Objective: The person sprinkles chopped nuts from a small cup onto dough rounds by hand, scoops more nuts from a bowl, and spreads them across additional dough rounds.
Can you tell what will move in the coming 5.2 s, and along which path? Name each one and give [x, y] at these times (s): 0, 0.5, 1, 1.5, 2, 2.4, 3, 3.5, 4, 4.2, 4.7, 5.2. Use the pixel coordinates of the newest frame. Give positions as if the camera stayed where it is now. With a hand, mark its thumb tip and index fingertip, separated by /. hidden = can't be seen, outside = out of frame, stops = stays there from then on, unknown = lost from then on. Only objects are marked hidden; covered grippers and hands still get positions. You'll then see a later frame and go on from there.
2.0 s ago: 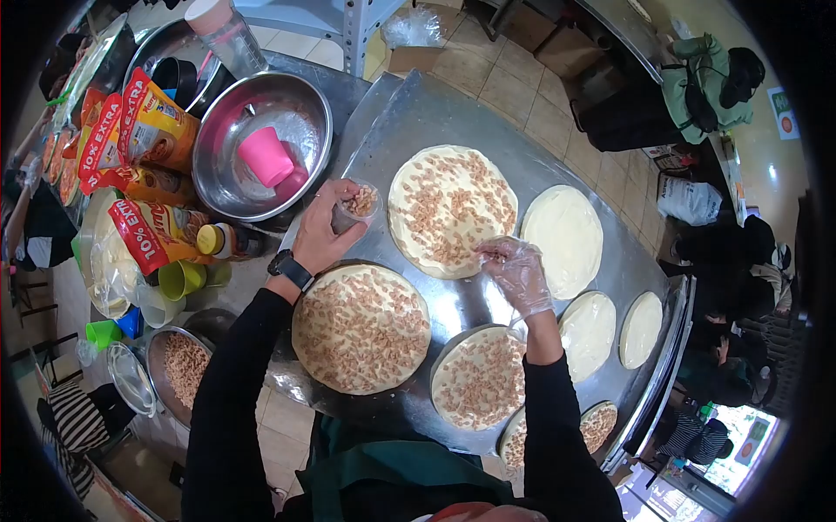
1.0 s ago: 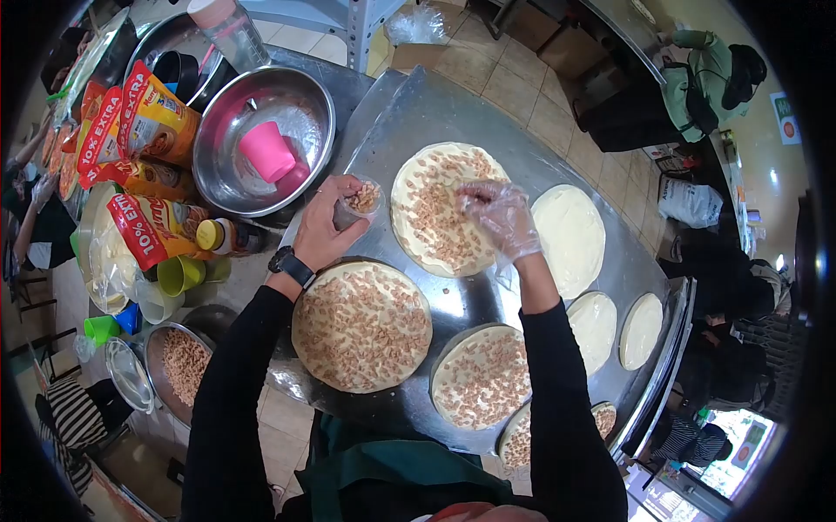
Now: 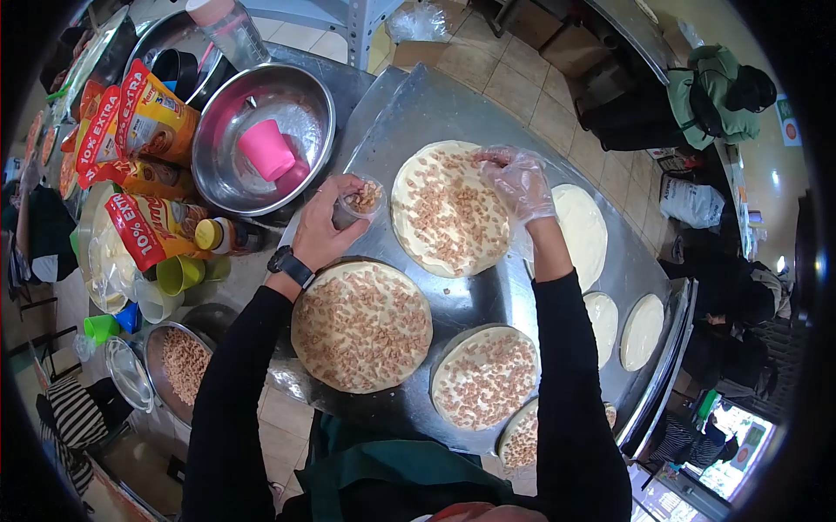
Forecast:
right hand: [483, 168]/[478, 159] [486, 172]/[478, 163] [438, 180]/[428, 170] [456, 239]/[442, 231] [434, 240]/[427, 226] [446, 271]/[438, 256] [475, 278]/[468, 264] [450, 309]/[441, 294] [494, 269]/[495, 260] [495, 265]/[495, 256] [462, 268]/[458, 254] [438, 257]/[436, 242]

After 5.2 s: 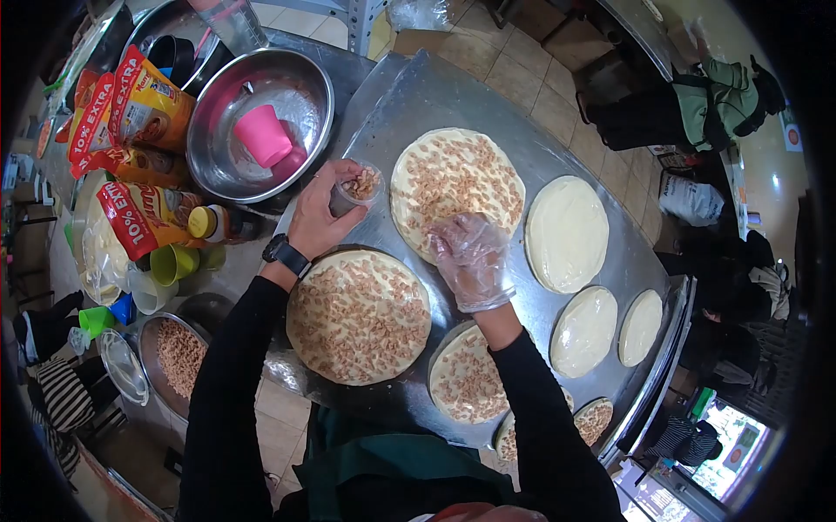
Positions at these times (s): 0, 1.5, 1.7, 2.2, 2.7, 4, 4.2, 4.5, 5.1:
small clear plastic cup: [357, 189] [358, 190] [358, 186] [492, 213] [489, 215] [244, 284] stops
left hand: [365, 206]/[355, 169] [365, 205]/[355, 169] [370, 204]/[360, 162] [475, 229]/[505, 183] [474, 227]/[508, 179] [258, 289]/[221, 280] stops
right hand: [438, 246]/[437, 231] [508, 162]/[510, 155] [505, 165]/[503, 158] [491, 196]/[477, 188] [496, 209]/[476, 198] [496, 259]/[489, 250] [488, 261]/[486, 253] [496, 259]/[489, 248] [511, 243]/[502, 232]

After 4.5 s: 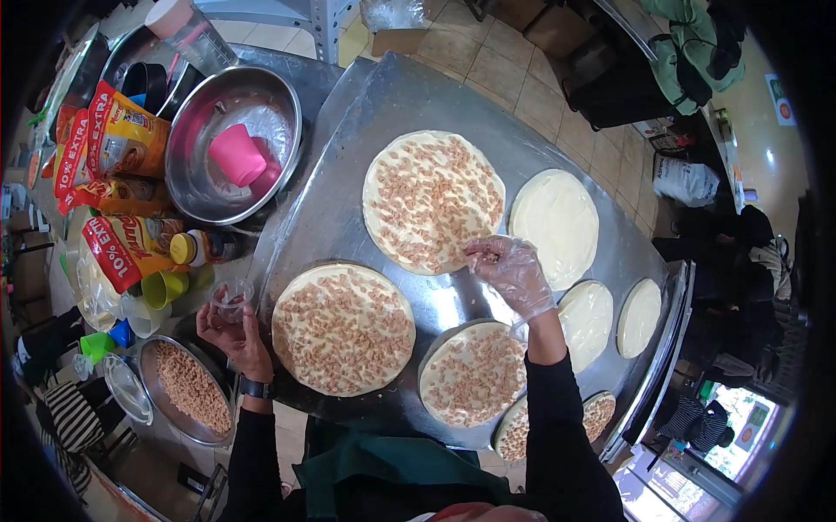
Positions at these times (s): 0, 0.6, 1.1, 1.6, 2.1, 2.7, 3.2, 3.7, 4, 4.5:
right hand: [475, 264]/[467, 253] [490, 247]/[480, 235] [497, 204]/[487, 190] [485, 154]/[476, 147] [434, 141]/[427, 135] [461, 222]/[447, 211] [442, 240]/[427, 224] [467, 250]/[469, 239] [480, 307]/[479, 297] [482, 265]/[481, 257]

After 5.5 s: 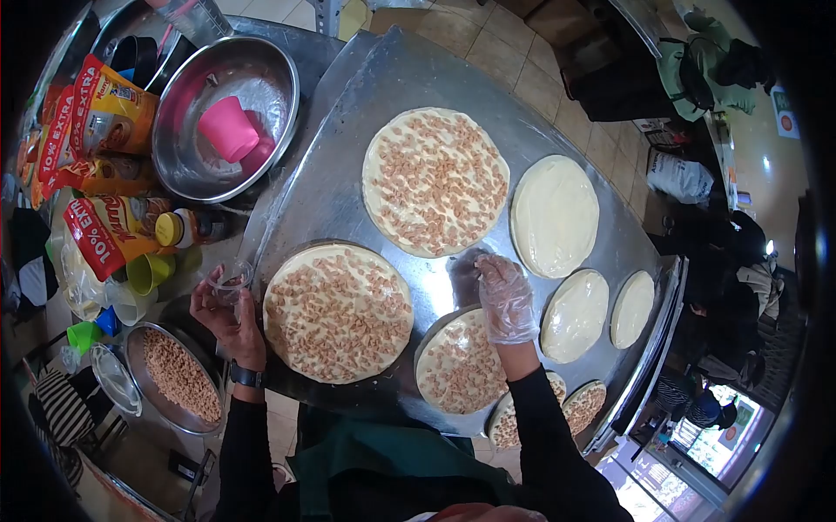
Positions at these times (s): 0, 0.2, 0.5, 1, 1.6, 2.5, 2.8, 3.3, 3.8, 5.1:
right hand: [487, 276]/[482, 262] [499, 257]/[499, 246] [496, 217]/[496, 206] [485, 287]/[476, 270] [443, 232]/[439, 221] [470, 286]/[472, 271] [472, 287]/[466, 268] [469, 270]/[469, 264] [410, 204]/[409, 196] [388, 158]/[393, 153]

